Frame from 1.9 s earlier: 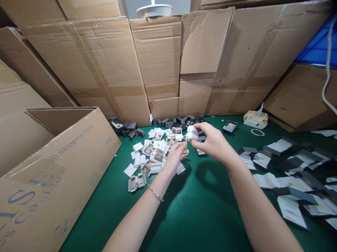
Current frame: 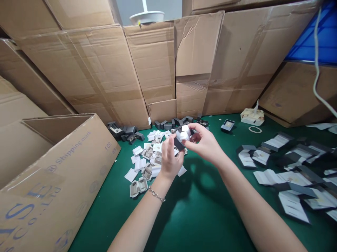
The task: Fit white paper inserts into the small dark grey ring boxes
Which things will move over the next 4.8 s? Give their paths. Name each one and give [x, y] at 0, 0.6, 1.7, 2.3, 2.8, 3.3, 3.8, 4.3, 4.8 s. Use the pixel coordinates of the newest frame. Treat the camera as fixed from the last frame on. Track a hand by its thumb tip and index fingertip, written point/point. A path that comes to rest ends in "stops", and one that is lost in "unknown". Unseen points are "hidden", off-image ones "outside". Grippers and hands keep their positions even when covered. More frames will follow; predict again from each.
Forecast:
white folded ring insert: [185, 133] [176, 138] [173, 139] [173, 140] [172, 140] [170, 138] [171, 139] [176, 144] [170, 141]
dark grey ring box: [180, 141] [169, 139] [167, 143] [166, 142] [164, 141] [162, 140] [161, 141] [166, 144] [160, 142]
left hand: [183, 148]/[172, 134] [173, 148]/[165, 143] [173, 152]/[171, 155] [174, 153]/[172, 154] [172, 151]/[168, 155] [171, 151]/[166, 154] [171, 150]/[162, 154] [178, 155]/[180, 157] [173, 151]/[164, 148]
right hand: [184, 141]/[184, 131] [173, 146]/[175, 133] [173, 145]/[172, 135] [170, 147]/[172, 135] [171, 147]/[166, 135] [173, 148]/[165, 141] [171, 150]/[167, 132] [173, 151]/[172, 141] [170, 149]/[167, 137]

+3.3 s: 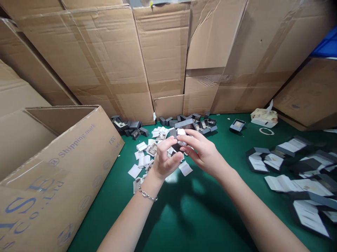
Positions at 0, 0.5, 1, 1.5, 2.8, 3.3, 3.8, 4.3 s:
white folded ring insert: [181, 136] [183, 137] [187, 143] [181, 139] [180, 144] [177, 140] hidden hidden
dark grey ring box: [175, 139] [176, 140] [182, 142] [176, 139] [177, 134] [172, 137] [175, 140] [170, 143]
left hand: [180, 150]/[179, 155] [181, 149]/[176, 154] [188, 154]/[196, 159] [183, 150]/[179, 147] [180, 141]/[177, 133] [185, 143]/[183, 137] [186, 144]/[182, 137] [177, 139]/[177, 138]
right hand: [184, 146]/[175, 139] [182, 149]/[178, 129] [184, 150]/[183, 140] [180, 148]/[177, 135] [186, 144]/[178, 140] [184, 140]/[180, 136] [187, 140]/[181, 140] [179, 143]/[176, 143]

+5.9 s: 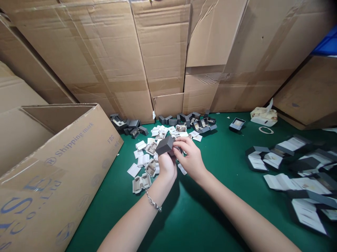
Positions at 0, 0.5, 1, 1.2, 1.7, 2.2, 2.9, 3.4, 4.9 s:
white folded ring insert: hidden hidden hidden hidden [181, 147] [183, 149] [181, 148] hidden [164, 142]
dark grey ring box: [165, 146] [170, 143] [176, 138] [179, 140] [176, 137] [180, 141] [179, 138] [173, 137] [161, 138]
right hand: [176, 148]/[171, 148] [179, 143]/[176, 142] [184, 138]/[183, 141] [185, 139]/[186, 144] [183, 140]/[179, 137] [184, 141]/[184, 141] [181, 139]/[185, 138] [176, 145]/[184, 154] [193, 158]/[192, 157]

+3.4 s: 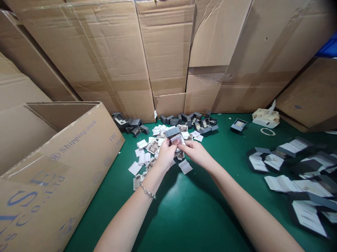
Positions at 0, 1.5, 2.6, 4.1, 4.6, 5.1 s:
white folded ring insert: hidden [165, 141] [180, 145] [189, 151] [189, 152] [184, 153]
dark grey ring box: [174, 137] [162, 137] [179, 142] [188, 145] [188, 145] [183, 145]
flat white lid insert: hidden hidden [196, 131] [187, 140] [187, 143] [184, 143]
left hand: [180, 139]/[178, 137] [163, 134]/[163, 133] [183, 145]/[183, 140] [193, 152]/[192, 145] [192, 152]/[191, 142] [184, 144]/[186, 142]
right hand: [177, 144]/[185, 153] [194, 158]/[192, 157] [194, 132]/[194, 120] [189, 137]/[187, 131] [192, 138]/[188, 134] [187, 140]/[182, 130]

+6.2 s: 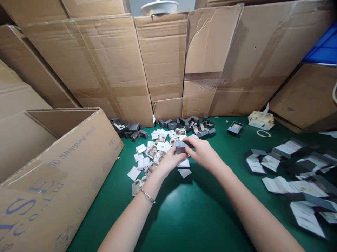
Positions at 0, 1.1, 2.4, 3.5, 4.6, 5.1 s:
white folded ring insert: [184, 162] [182, 163] [247, 162] stops
dark grey ring box: [183, 154] [181, 155] [248, 159] stops
white folded ring insert: hidden hidden [164, 147] [164, 147] [170, 143] [171, 148]
left hand: [189, 155]/[187, 149] [186, 151]/[187, 151] [144, 153]/[144, 147] [157, 147]/[158, 141] [173, 148]/[170, 137] [174, 153]/[173, 143]
right hand: [188, 147]/[180, 143] [186, 149]/[179, 146] [253, 151]/[251, 145] [187, 149]/[183, 143] [203, 143]/[202, 130] [205, 142]/[202, 138]

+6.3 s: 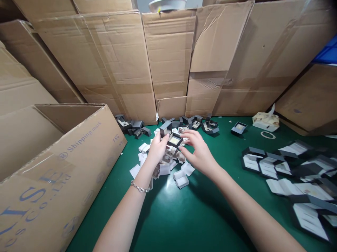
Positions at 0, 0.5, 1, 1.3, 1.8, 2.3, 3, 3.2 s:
dark grey ring box: [171, 136] [171, 137] [170, 138] [171, 138] [179, 144] [183, 146] stops
flat white lid insert: [188, 169] [188, 169] [188, 175] [187, 176] [196, 168] [188, 144] [184, 149] [184, 147]
right hand: [183, 146]/[181, 140] [188, 166]/[191, 166] [188, 172]/[187, 171] [190, 177]/[182, 171] [200, 161]/[198, 164] [197, 142]/[193, 141] [191, 145]/[184, 145] [192, 145]/[185, 144]

